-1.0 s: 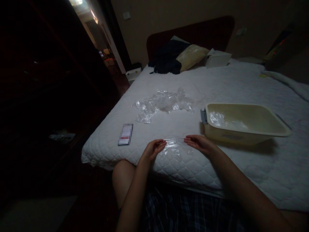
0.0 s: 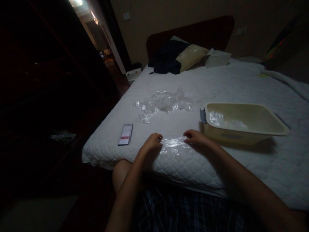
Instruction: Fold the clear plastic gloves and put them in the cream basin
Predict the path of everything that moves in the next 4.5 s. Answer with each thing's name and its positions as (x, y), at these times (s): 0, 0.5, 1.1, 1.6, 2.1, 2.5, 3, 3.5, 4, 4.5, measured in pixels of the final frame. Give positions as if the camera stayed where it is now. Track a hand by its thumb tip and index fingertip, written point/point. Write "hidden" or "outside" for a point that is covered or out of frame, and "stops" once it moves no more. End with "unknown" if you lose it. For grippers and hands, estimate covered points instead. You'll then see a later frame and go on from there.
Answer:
left hand: (161, 144)/(163, 139) (163, 143)/(165, 137) (163, 146)/(167, 142) (163, 154)/(169, 150) (163, 156)/(167, 152) (163, 157)/(167, 152) (163, 157)/(168, 151) (162, 155)/(166, 148) (169, 161)/(173, 157) (168, 162)/(171, 157)
right hand: (185, 141)/(184, 136) (185, 135)/(184, 134) (189, 139)/(186, 137) (193, 149)/(187, 146) (185, 145)/(182, 141) (179, 141)/(177, 139) (193, 138)/(192, 136) (190, 140)/(192, 140) (175, 132)/(174, 128) (173, 132)/(172, 130)

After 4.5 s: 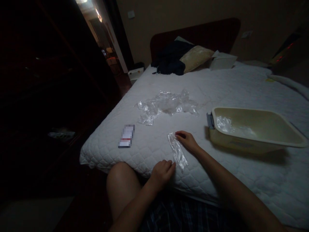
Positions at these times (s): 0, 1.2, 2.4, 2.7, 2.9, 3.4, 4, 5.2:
clear plastic glove: (178, 151) (176, 151) (174, 139) (173, 140) (174, 139) (174, 138) (175, 138) (179, 144)
left hand: (172, 168)/(175, 163) (172, 153)/(174, 151) (172, 145)/(170, 148) (170, 145)/(168, 147) (169, 145)/(169, 146) (170, 148)/(174, 141) (174, 146)/(177, 142) (176, 145)/(175, 140)
right hand: (177, 136)/(176, 133) (183, 152)/(178, 150) (180, 144)/(180, 143) (179, 146)/(176, 144) (178, 148)/(173, 145) (178, 148)/(173, 145) (180, 147)/(176, 143) (183, 146)/(182, 144)

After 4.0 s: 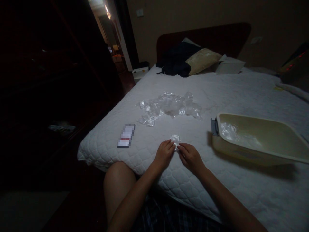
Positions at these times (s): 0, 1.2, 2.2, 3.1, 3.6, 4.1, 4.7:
clear plastic glove: (176, 142) (180, 149) (249, 136) (249, 137) (248, 136) (245, 138) hidden
left hand: (174, 151)/(177, 146) (176, 149)/(176, 145) (170, 147)/(171, 148) stops
right hand: (181, 152)/(177, 147) (184, 151)/(183, 149) (253, 134)/(249, 134) (251, 138)/(251, 134) (254, 133)/(250, 130) (250, 141)/(244, 138) (218, 111)/(216, 111)

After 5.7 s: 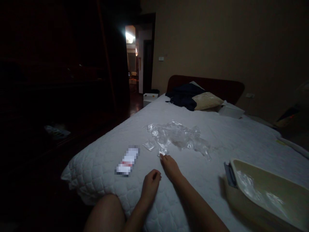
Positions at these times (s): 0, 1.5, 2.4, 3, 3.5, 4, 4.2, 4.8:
clear plastic glove: (163, 149) (184, 183) (187, 178) (186, 180) (185, 190) (188, 191) (186, 191) (183, 191)
left hand: (160, 173)/(161, 177) (181, 172)/(180, 181) (182, 173)/(183, 173) (176, 170)/(175, 169) (180, 171)/(176, 178) (186, 179)/(180, 179) (182, 176)/(179, 177) (178, 170)/(176, 176)
right hand: (163, 161)/(160, 156) (191, 184)/(187, 176) (193, 177)/(191, 182) (201, 176)/(197, 176) (196, 196)/(188, 175) (197, 176)/(193, 181) (199, 175)/(193, 179) (195, 198)/(191, 172)

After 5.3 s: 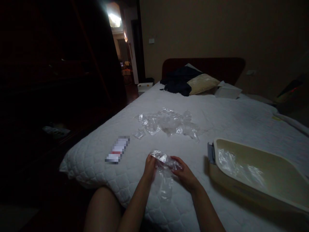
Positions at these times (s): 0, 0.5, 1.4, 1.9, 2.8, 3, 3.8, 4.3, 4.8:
clear plastic glove: (164, 172) (170, 177) (170, 175) (172, 171) (172, 176) (171, 176) (170, 178) (167, 175) (172, 171)
left hand: (158, 154)/(158, 155) (162, 161)/(161, 154) (157, 153)/(159, 158) (160, 155)/(161, 157) (161, 156)/(158, 158) (160, 156)/(159, 157) (162, 159)/(162, 153) (160, 155)/(160, 151) (164, 163)/(162, 154)
right hand: (174, 170)/(172, 158) (177, 159)/(176, 159) (180, 159)/(178, 160) (188, 156)/(185, 159) (188, 162)/(185, 154) (189, 160)/(186, 155) (182, 159)/(178, 156) (172, 167)/(172, 159) (181, 158)/(182, 153)

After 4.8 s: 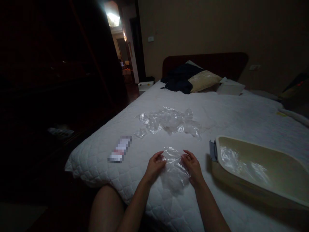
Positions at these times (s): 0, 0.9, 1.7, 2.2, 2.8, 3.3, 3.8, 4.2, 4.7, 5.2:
clear plastic glove: (174, 169) (167, 172) (172, 173) (171, 173) (172, 172) (171, 171) (170, 170) (169, 170) (169, 170) (173, 174)
left hand: (166, 161)/(163, 152) (152, 175)/(152, 170) (168, 169)/(170, 159) (167, 166)/(167, 155) (166, 164)/(164, 153) stops
right hand: (182, 157)/(184, 151) (177, 147)/(178, 143) (184, 162)/(184, 161) (189, 162)/(188, 161) (188, 174)/(187, 180) (176, 171)/(174, 166) (170, 170)/(169, 166) (169, 168)/(168, 167) (171, 168)/(170, 169) (189, 185)/(190, 183)

